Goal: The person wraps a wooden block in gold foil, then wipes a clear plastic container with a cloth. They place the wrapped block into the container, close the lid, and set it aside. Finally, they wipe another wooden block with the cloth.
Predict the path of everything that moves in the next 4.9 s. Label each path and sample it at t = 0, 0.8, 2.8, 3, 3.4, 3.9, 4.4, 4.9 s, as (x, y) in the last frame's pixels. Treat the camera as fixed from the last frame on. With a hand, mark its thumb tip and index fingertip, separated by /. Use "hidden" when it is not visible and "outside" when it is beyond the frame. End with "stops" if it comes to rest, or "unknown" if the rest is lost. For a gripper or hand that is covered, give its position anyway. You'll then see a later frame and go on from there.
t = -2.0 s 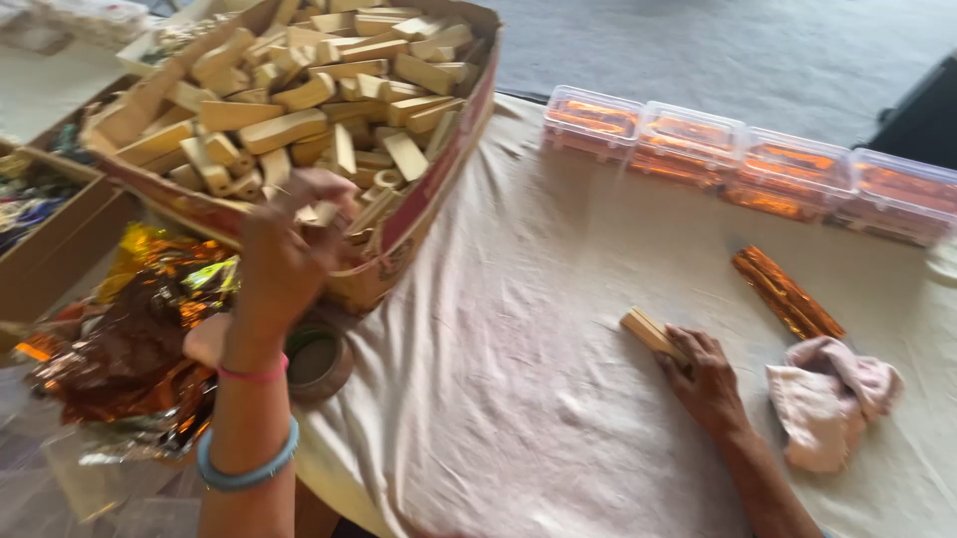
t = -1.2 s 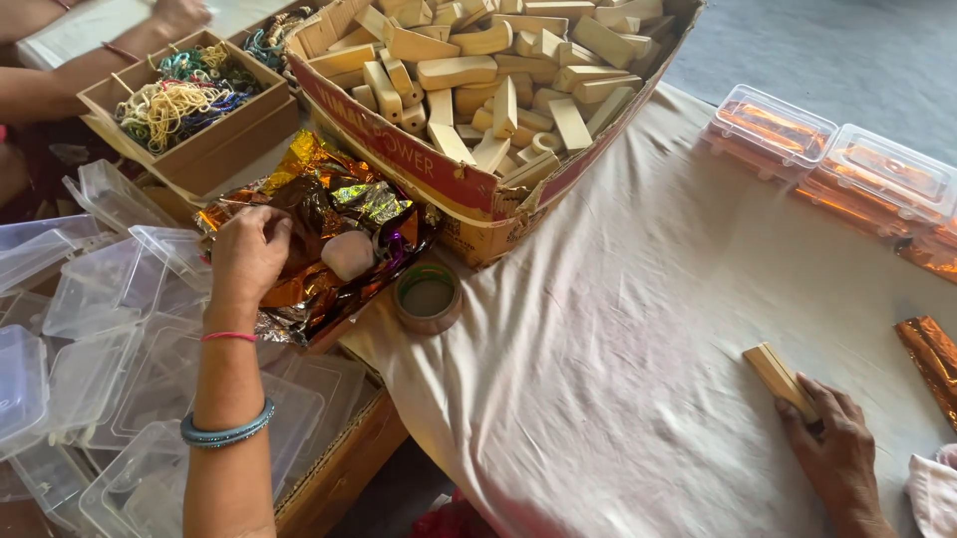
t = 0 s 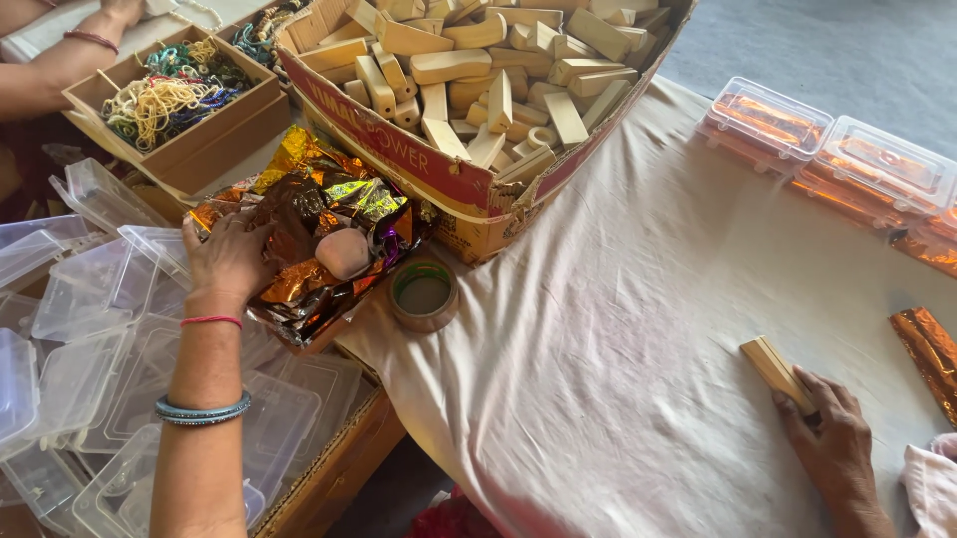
brown and silver foil sheet: (287, 232) (272, 191) hidden hidden (247, 232) (590, 325) (639, 341) (672, 349)
left hand: (279, 260)/(274, 226) (236, 199)/(235, 199) unknown
right hand: (779, 397)/(797, 369) (779, 399)/(796, 370) (328, 271)/(335, 239) (336, 256)/(328, 209) (482, 293)/(475, 258) (691, 385)/(678, 356) (716, 396)/(716, 383) (749, 396)/(754, 365)

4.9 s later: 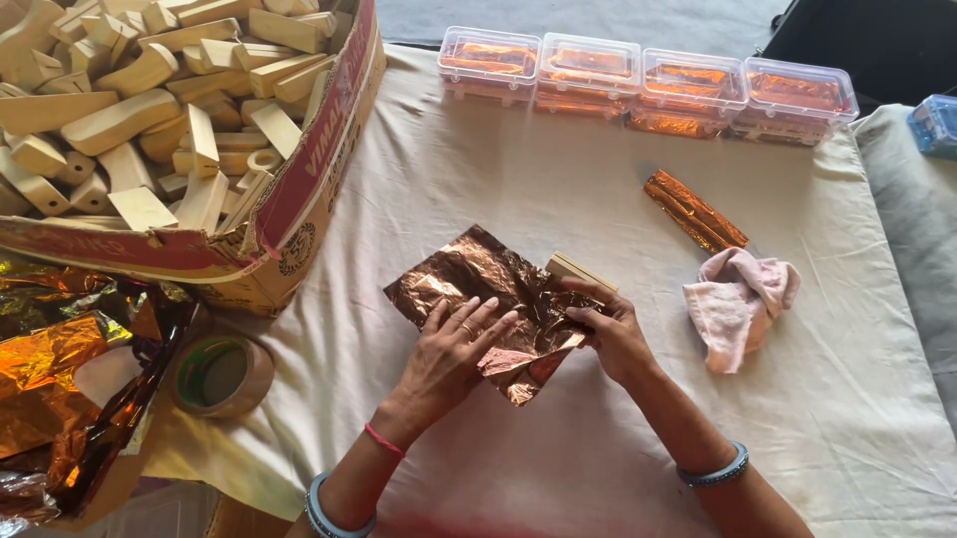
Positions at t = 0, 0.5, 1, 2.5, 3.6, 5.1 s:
wooden block: (582, 275) (582, 275) (582, 275) (635, 267) (541, 275) (532, 276)
brown and silver foil sheet: (490, 306) (540, 342) (522, 325) (534, 298) (525, 316) (533, 318)
left hand: (489, 381)/(513, 313) (496, 332)/(516, 334) (473, 280)/(482, 291) (563, 326)/(556, 278) (566, 359)/(551, 298) (528, 300)/(522, 269)
right hand: (576, 310)/(570, 282) (618, 356)/(614, 329) (572, 299)/(565, 286) (642, 288)/(662, 281) (562, 288)/(565, 270) (554, 281)/(552, 267)

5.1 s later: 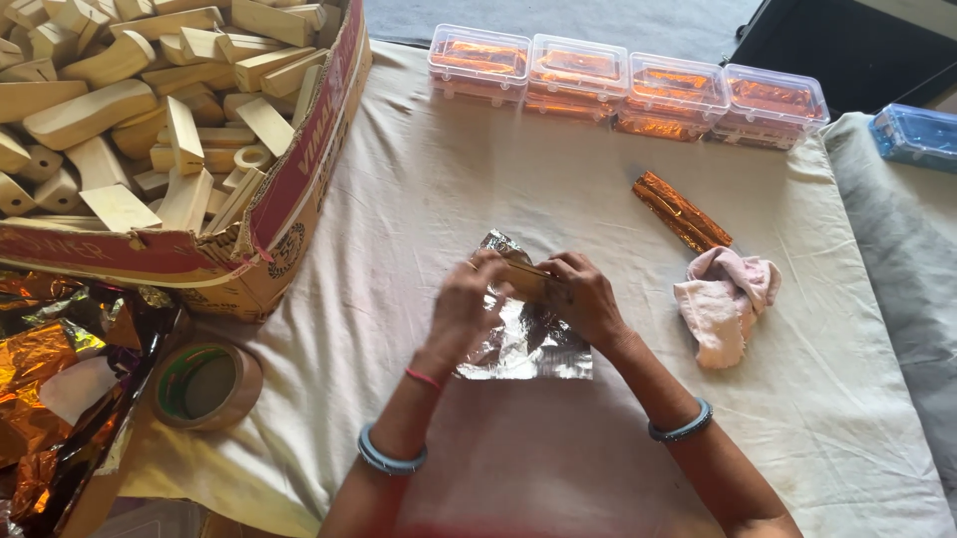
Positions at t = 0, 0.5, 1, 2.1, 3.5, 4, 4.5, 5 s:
wooden block: (522, 278) (518, 280) hidden hidden hidden (526, 295) (536, 295) (539, 294)
brown and silver foil sheet: (523, 320) (509, 343) (520, 329) (529, 323) (518, 318) (518, 332) (524, 332) (528, 338)
left hand: (519, 302)/(512, 271) (490, 258)/(503, 245) (473, 264)/(479, 252) (507, 306)/(511, 296) (454, 245)/(448, 260) (457, 266)/(450, 262) (515, 285)/(513, 270) (515, 291)/(513, 267)
right hand: (543, 283)/(541, 269) (548, 297)/(541, 279) (544, 301)/(542, 288) (566, 274)/(570, 268) (556, 289)/(559, 276) (556, 290)/(559, 275) (557, 290)/(560, 274) (568, 297)/(567, 274)

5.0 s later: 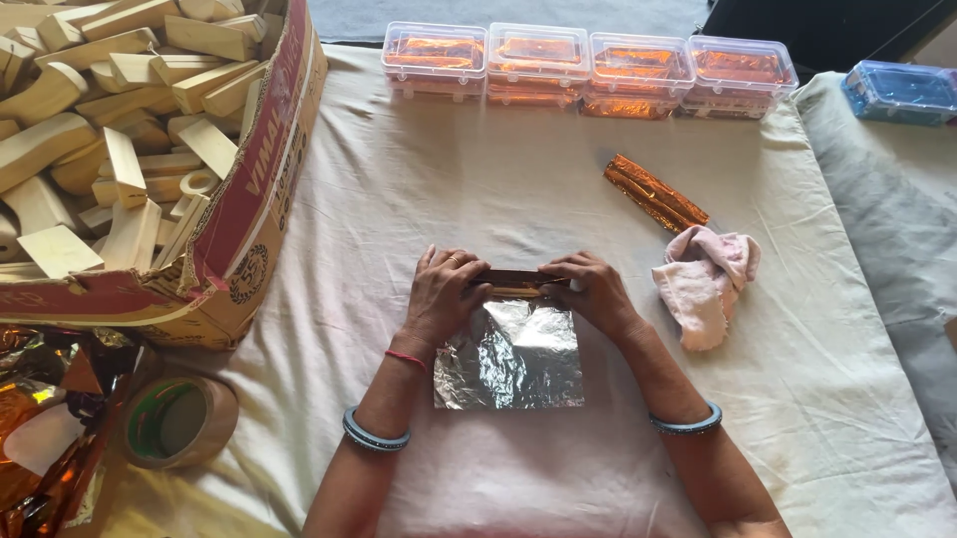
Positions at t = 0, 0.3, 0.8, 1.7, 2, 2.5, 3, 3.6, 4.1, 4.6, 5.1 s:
brown and silver foil sheet: (508, 336) (511, 329) (507, 295) (502, 300) (506, 310) (508, 315) (515, 315) (515, 313) (512, 312) (506, 314) (515, 298)
left hand: (491, 290)/(487, 266) (489, 287)/(485, 266) (483, 292)/(485, 266) (465, 278)/(459, 249) (498, 340)/(476, 336) (501, 323)/(488, 305) (513, 345)/(510, 324) (518, 353)/(509, 325) (521, 359)/(513, 321) (525, 368)/(510, 345) (526, 362)/(525, 331)
right hand: (545, 291)/(542, 268) (589, 262)/(577, 249) (537, 295)/(527, 264) (536, 295)/(531, 267) (537, 295)/(531, 267) (526, 298)/(528, 270) (528, 291)/(536, 277) (525, 293)/(524, 257) (522, 296)/(523, 265) (520, 299)/(525, 274) (533, 283)/(542, 269)

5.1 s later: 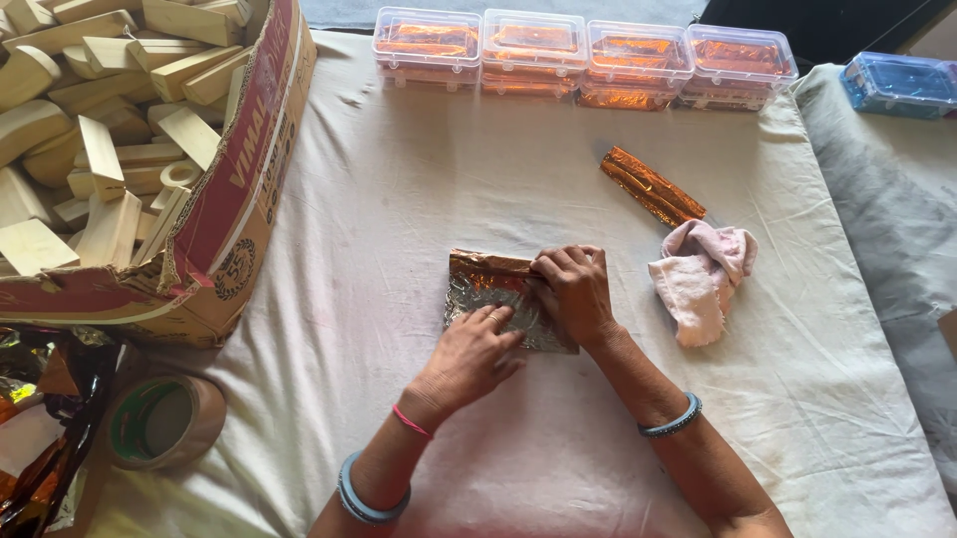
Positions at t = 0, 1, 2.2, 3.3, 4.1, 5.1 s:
left hand: (519, 361)/(519, 329) (483, 274)/(486, 261) (466, 322)/(475, 315) (484, 287)/(495, 267) (497, 289)/(488, 255) (491, 305)/(485, 288)

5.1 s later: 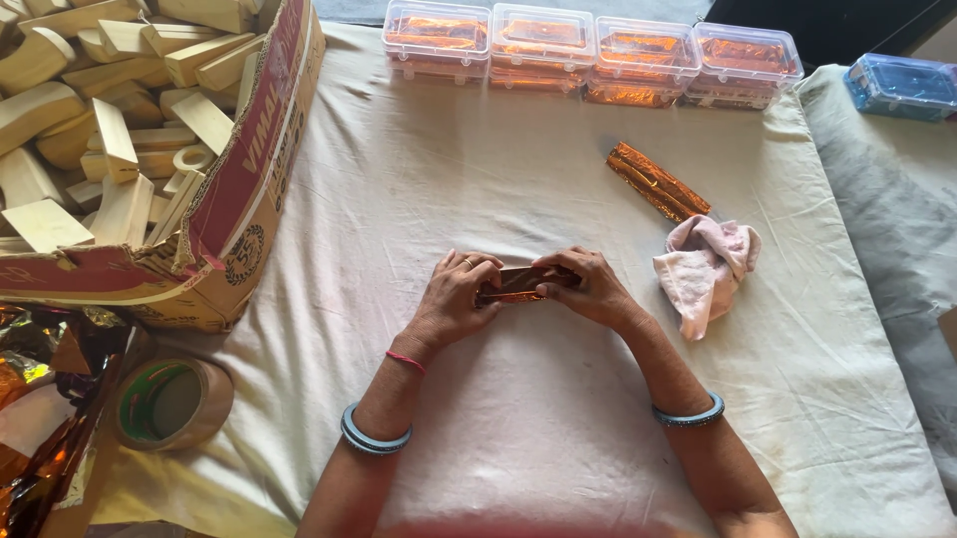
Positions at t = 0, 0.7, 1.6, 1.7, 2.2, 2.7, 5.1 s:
brown and silver foil sheet: (517, 282) (542, 239) (621, 197) stops
pink cloth: (706, 271) (706, 271) (702, 283) (714, 302) (824, 357) stops
left hand: (497, 299)/(492, 282) (497, 296)/(481, 246) (497, 301)/(490, 266) (498, 301)/(490, 267) (499, 308)/(491, 272) (448, 415)/(445, 374) outside
right hand: (537, 292)/(535, 270) (562, 266)/(566, 245) (662, 271)/(700, 230) (681, 291)/(705, 255) (707, 301)/(723, 275) (545, 301)/(542, 268) (557, 300)/(554, 272)

